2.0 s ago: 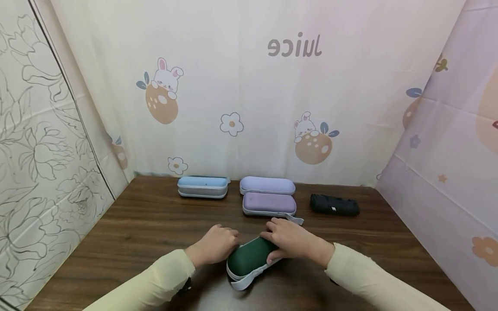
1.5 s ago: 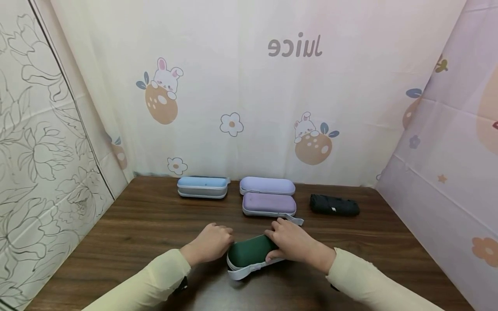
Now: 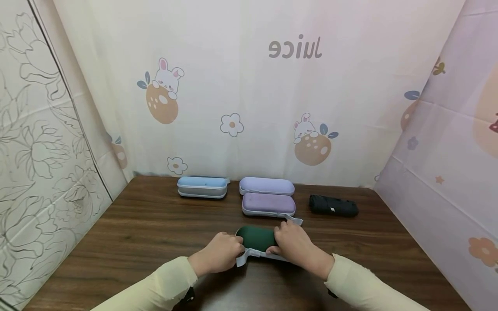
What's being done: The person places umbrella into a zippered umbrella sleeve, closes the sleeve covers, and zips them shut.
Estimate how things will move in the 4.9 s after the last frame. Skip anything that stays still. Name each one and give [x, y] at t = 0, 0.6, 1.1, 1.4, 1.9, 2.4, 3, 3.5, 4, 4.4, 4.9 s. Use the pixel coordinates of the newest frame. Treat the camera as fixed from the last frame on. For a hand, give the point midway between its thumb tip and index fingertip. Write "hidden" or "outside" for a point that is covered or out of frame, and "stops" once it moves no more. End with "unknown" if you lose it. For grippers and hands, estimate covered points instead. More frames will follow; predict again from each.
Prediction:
dark green zippered case: [269, 241] [272, 242] [272, 239] [271, 229] [271, 224] stops
light blue zippered case: [202, 187] [202, 187] [202, 187] [202, 187] [202, 187] [202, 187] [202, 187] [203, 186] [202, 187] [200, 190] [199, 198]
left hand: [242, 256] [243, 241] [248, 234] [248, 226] [252, 222] [250, 221] [216, 188] [211, 181] [209, 186] stops
right hand: [281, 246] [298, 245] [303, 243] [302, 234] [301, 228] [303, 227] [333, 203] [343, 205] [339, 207] stops

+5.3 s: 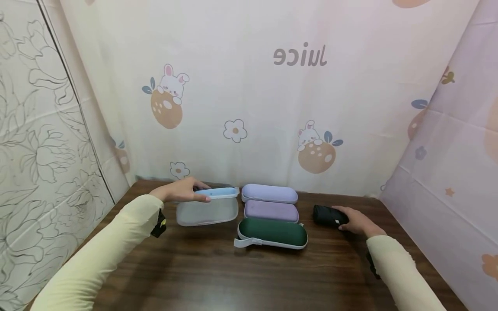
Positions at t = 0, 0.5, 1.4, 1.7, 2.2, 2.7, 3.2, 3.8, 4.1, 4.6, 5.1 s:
light blue zippered case: [208, 206] [233, 224] [268, 264] [268, 266] [267, 265] [267, 265] [267, 265] [266, 264] [267, 264] [270, 265] [274, 267]
black folded umbrella: [338, 217] [338, 217] [339, 217] [338, 217] [339, 217] [344, 224] [344, 233] [349, 259] [341, 272] [305, 278] [287, 275]
left hand: [217, 196] [245, 211] [280, 251] [280, 250] [281, 248] [281, 248] [281, 248] [281, 247] [282, 247] [283, 249] [288, 250]
right hand: [344, 220] [345, 220] [345, 220] [344, 220] [345, 220] [349, 226] [348, 234] [351, 262] [343, 276] [308, 279] [290, 277]

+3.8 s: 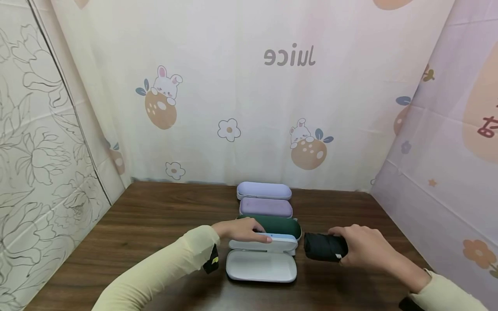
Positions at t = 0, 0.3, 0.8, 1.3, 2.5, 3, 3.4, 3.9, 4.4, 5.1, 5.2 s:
light blue zippered case: [261, 257] [262, 257] [265, 258] [269, 259] [269, 259] [269, 261] [269, 264] stops
black folded umbrella: [339, 249] [332, 261] [298, 268] [281, 267] [270, 268] [269, 271] [269, 271] hidden hidden hidden hidden
left hand: [276, 241] [276, 240] [278, 242] [283, 243] [284, 243] [284, 244] [285, 253] [268, 265] [264, 264] [262, 252] [261, 252]
right hand: [342, 252] [334, 265] [302, 270] [285, 269] [275, 269] [297, 240] [294, 249] [289, 265] [282, 273] stops

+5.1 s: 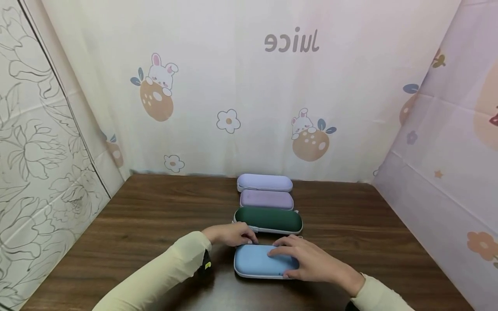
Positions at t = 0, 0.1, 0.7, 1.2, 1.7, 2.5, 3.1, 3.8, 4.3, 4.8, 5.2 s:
light blue zippered case: [268, 262] [268, 262] [268, 262] [268, 262] [268, 261] [266, 263] [265, 267] [266, 273] [257, 279] [259, 274] [262, 271]
left hand: [263, 245] [262, 246] [255, 247] [244, 246] [239, 252] [234, 260] [245, 273] [250, 277] [246, 270] [235, 269] [232, 263]
right hand: [283, 268] [282, 268] [277, 269] [277, 268] [277, 267] [271, 267] [268, 265] [267, 266] [268, 279] [270, 274] [272, 270]

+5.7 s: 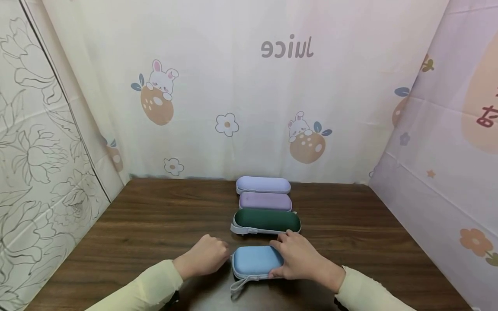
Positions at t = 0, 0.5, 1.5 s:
left hand: [230, 259] [231, 265] [241, 264]
right hand: [276, 262] [278, 256] [290, 258]

